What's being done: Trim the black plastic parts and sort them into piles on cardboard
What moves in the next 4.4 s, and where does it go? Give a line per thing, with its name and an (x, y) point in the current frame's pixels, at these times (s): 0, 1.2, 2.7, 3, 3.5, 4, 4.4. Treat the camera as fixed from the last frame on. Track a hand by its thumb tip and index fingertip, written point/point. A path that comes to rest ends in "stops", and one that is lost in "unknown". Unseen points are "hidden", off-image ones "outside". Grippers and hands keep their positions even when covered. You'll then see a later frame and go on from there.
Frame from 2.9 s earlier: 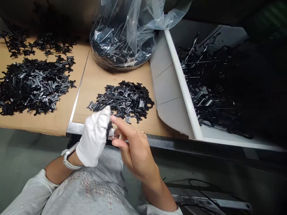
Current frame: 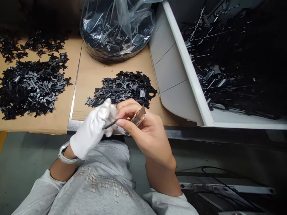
metal utility knife: (136, 119) (124, 125) (139, 114) (122, 119) (108, 118) (134, 122) (133, 122)
black plastic part: hidden hidden hidden hidden (76, 83) (84, 85) (60, 99)
left hand: (114, 101)/(114, 117) (113, 122)/(102, 133) (45, 90)/(46, 92) (44, 86)/(46, 88) (91, 117)/(94, 113) (84, 85)/(84, 87) (46, 95)/(57, 93)
right hand: (112, 117)/(116, 122) (122, 123)/(111, 110) (137, 112)/(129, 107) (107, 116)/(105, 112) (91, 114)/(91, 109) (119, 111)/(117, 112) (117, 112)/(115, 112)

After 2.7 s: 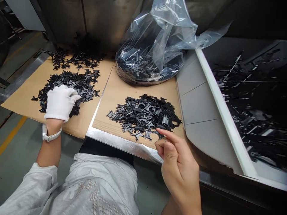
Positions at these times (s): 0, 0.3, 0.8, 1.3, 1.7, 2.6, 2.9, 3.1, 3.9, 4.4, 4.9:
metal utility knife: (165, 141) (146, 141) (132, 135) (160, 148) (159, 147) (148, 156) (149, 161) (149, 162) (152, 162) (150, 160) (171, 148)
black plastic part: hidden hidden (117, 128) hidden hidden hidden (144, 153) (141, 154) (141, 154) (137, 152) (141, 153)
black plastic part: hidden hidden (111, 97) (110, 98) (88, 106) stops
left hand: (78, 95)/(77, 97) (80, 92)/(79, 94) (114, 129)/(117, 126) (109, 98)/(108, 100) (79, 99)/(85, 100) unknown
right hand: (164, 138)/(153, 131) (133, 133)/(128, 128) (117, 127)/(116, 122) (147, 133)/(141, 132) (145, 133)/(139, 131) (141, 160)/(139, 126) (140, 163)/(133, 132) (139, 163)/(131, 134) (147, 165)/(134, 133) (147, 163)/(129, 136) (151, 145)/(135, 143)

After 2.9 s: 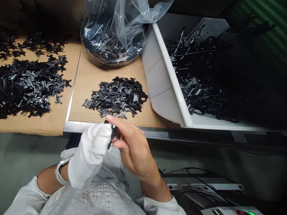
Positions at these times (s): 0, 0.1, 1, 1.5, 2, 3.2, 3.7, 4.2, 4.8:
metal utility knife: (117, 139) (117, 139) (119, 138) (118, 136) (134, 121) (124, 134) hidden hidden (123, 127)
black plastic part: (112, 133) (112, 134) (112, 133) (110, 133) (110, 133) (112, 137) (101, 98) hidden hidden
black plastic part: (58, 99) (58, 99) (58, 99) (58, 99) (58, 99) (58, 99) (58, 99) (58, 99) (80, 108)
right hand: (110, 142)/(100, 114) (109, 143)/(98, 118) (116, 142)/(100, 115) (115, 141)/(97, 120) (116, 122)/(106, 125) (122, 134)/(112, 123) unknown

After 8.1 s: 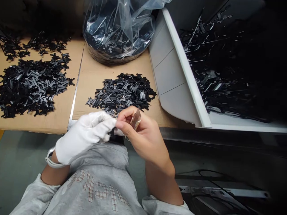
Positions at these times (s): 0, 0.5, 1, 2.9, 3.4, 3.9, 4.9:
metal utility knife: (134, 121) (121, 129) (125, 132) hidden (115, 126) (104, 119) (124, 133)
black plastic part: hidden hidden hidden hidden hidden (86, 110) (105, 123)
left hand: (118, 115)/(110, 130) (111, 119)/(101, 132) (112, 122)/(102, 134) (46, 108)/(45, 114) (42, 105)/(43, 111) (79, 110)/(78, 114) unknown
right hand: (117, 121)/(117, 124) (116, 131)/(106, 121) (117, 135)/(109, 115) unknown

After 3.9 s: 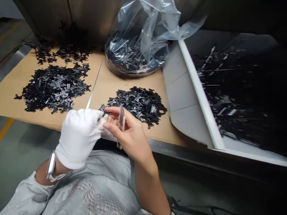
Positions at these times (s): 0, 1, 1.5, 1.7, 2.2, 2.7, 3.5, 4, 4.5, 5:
metal utility knife: (121, 125) (143, 141) (144, 146) (144, 146) (152, 151) (149, 150) (166, 139) (162, 139) (145, 142) (168, 136)
black plastic part: (104, 115) (124, 129) (140, 141) (140, 141) (142, 144) (141, 143) (137, 143) (132, 137) (130, 144) (117, 110)
right hand: (103, 120)/(105, 115) (137, 145)/(127, 115) (136, 151)/(126, 123) (135, 149)/(127, 123) (146, 156)/(133, 125) (143, 153)/(131, 129) (155, 137)/(141, 138) (167, 141)/(135, 125) (142, 145)/(129, 131) (170, 131)/(160, 116)

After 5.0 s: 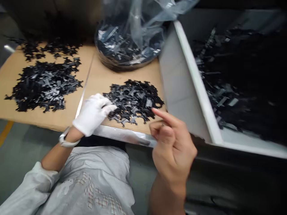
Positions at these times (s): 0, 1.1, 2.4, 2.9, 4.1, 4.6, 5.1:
metal utility knife: (159, 130) (153, 130) (131, 127) (132, 130) (132, 139) (122, 143) (122, 147)
black plastic part: hidden hidden hidden (83, 87) (115, 123) (115, 137) (119, 141)
left hand: (115, 106)/(111, 112) (62, 98)/(59, 100) (73, 97)/(73, 96) (82, 90)/(76, 88) (114, 104)/(115, 116) unknown
right hand: (161, 124)/(151, 109) (148, 126)/(139, 115) (130, 126)/(121, 118) (129, 129)/(120, 121) (116, 129)/(115, 129) (112, 147)/(110, 117) (115, 148)/(112, 126)

